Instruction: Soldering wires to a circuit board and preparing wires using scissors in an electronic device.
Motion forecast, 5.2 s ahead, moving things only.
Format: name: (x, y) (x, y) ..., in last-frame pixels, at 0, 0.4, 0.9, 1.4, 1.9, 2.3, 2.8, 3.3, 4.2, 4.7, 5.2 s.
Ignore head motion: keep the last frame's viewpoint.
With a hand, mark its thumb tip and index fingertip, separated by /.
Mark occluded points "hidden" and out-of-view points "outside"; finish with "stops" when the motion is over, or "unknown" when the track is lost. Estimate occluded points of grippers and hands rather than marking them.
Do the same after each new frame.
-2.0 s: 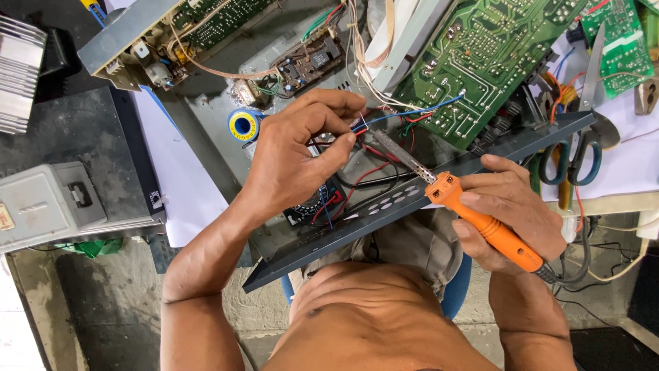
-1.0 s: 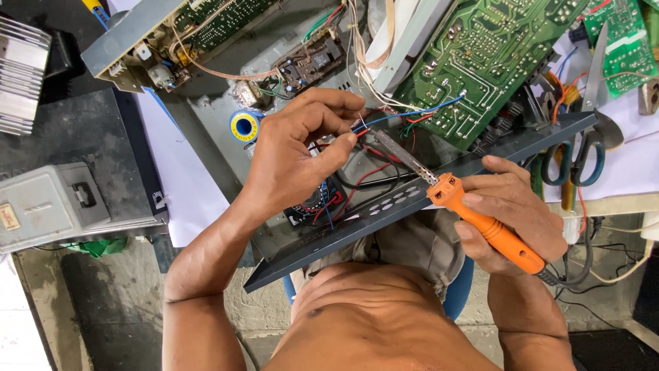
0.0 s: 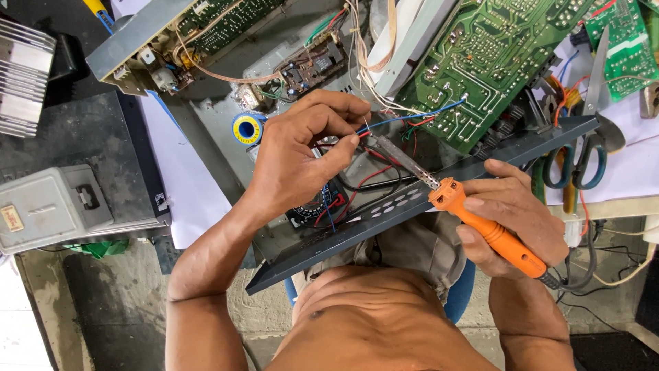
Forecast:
orange soldering iron: (471, 212) (471, 211) (472, 211) (470, 211) (470, 211) (470, 211) (475, 212) (489, 208) (489, 207) (428, 170) (433, 178)
thin red wire: (362, 135) (363, 136) (361, 134) (363, 135) (364, 136) (364, 135) (363, 129) (357, 116) (360, 121) (389, 177) (387, 169)
short piece of solder wire: (367, 126) (368, 126) (367, 123) (369, 123) (370, 128) (371, 127) (364, 122) hidden hidden hidden (397, 156)
left hand: (351, 138)/(354, 143) (352, 138)/(352, 147) (352, 135)/(352, 141) (357, 137)/(352, 145) (354, 139)/(353, 147) (356, 138)/(355, 147) (354, 132)/(353, 136) (345, 114)/(349, 124) (352, 124)/(353, 127) (377, 181)/(389, 176) (378, 175)/(380, 174)
right hand: (463, 229)/(472, 206) (464, 229)/(472, 204) (466, 227)/(473, 204) (464, 227)/(472, 204) (464, 230)/(470, 205) (463, 227)/(471, 204) (469, 226)/(477, 206) (491, 226)/(496, 195) (490, 224)/(500, 191) (407, 165)/(418, 152) (410, 177)/(421, 164)

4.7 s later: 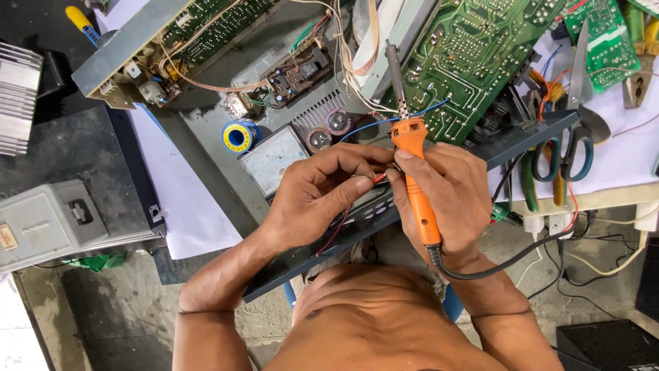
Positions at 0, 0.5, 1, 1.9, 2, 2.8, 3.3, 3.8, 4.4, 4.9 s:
orange soldering iron: (415, 170) (420, 177) (477, 216) (471, 215) (470, 215) (465, 215) stops
thin red wire: (377, 178) (375, 171) (361, 149) stops
short piece of solder wire: hidden (384, 158) (360, 133) stops
left hand: (365, 183)/(377, 177) (366, 177)/(368, 176) (353, 150)/(353, 152) stops
right hand: (395, 165)/(403, 153) (399, 177)/(408, 164) (475, 225)/(473, 207) (469, 223)/(467, 206) (467, 223)/(467, 205) (462, 221)/(461, 206) stops

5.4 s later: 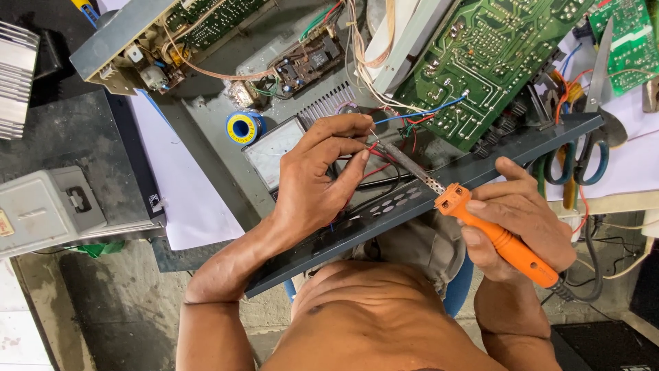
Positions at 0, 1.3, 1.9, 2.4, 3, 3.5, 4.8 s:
orange soldering iron: (477, 220) (478, 220) (620, 181) (643, 176) (577, 153) (562, 141) (551, 149)
thin red wire: (372, 148) (374, 148) (405, 134) (426, 109) (430, 103) (431, 97) (432, 96)
left hand: (364, 149)/(367, 152) (366, 150)/(369, 153) (396, 140)/(395, 135) (416, 114)/(412, 105) (423, 115)/(416, 99) (422, 109)/(420, 98) (420, 108)/(416, 103)
right hand: (471, 224)/(473, 209) (475, 227)/(474, 209) (593, 193)/(638, 175) (619, 197)/outside (555, 145)/(568, 136) (537, 131)/(551, 120) (524, 147)/(540, 134)

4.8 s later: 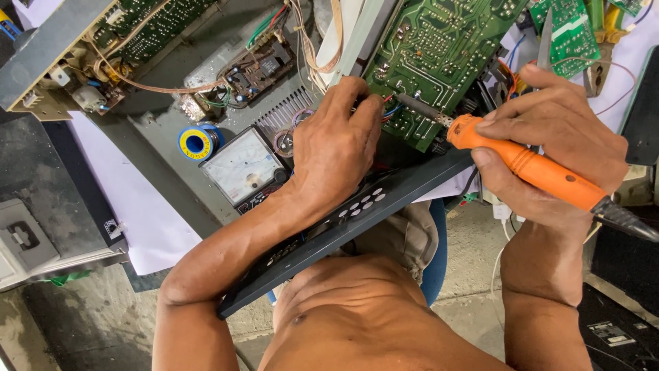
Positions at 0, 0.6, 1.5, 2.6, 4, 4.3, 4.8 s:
orange soldering iron: (500, 147) (497, 149) (494, 149) (498, 151) (531, 165) (520, 168) (520, 179)
thin red wire: (387, 99) (387, 98) (388, 99) (388, 99) (302, 142) (335, 143) (344, 155)
short piece of solder wire: hidden hidden hidden hidden hidden (336, 126) (344, 139)
left hand: (376, 112)/(372, 107) (377, 108)/(373, 107) (373, 108)/(373, 108) (373, 107)/(372, 110) (293, 146)/(290, 147) (329, 144)/(326, 148) (337, 159)/(334, 161)
right hand: (476, 147)/(490, 133) (470, 151)/(479, 136) (469, 153)/(480, 136) (476, 148)/(489, 136) (529, 173)/(544, 156) (516, 177)/(528, 155) (523, 176)/(525, 167)

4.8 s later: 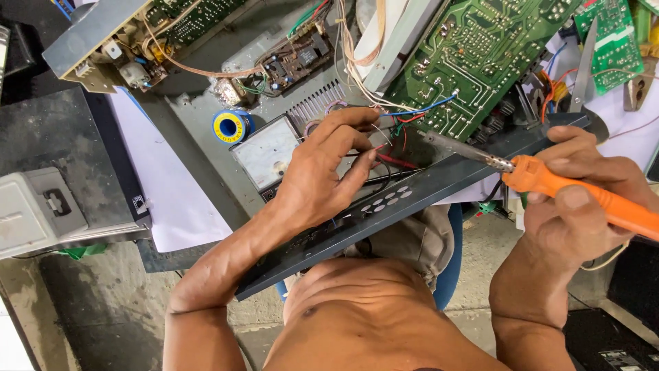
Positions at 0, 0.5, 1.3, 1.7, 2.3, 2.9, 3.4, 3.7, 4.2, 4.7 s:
orange soldering iron: (556, 185) (516, 198) (505, 199) stops
left hand: (371, 151)/(368, 152) (374, 145)/(375, 142) (373, 139)/(371, 140) (374, 140)/(374, 140) stops
right hand: (560, 183)/(562, 175) (510, 198)/(516, 181) (501, 201)/(503, 190) (493, 202)/(498, 186) stops

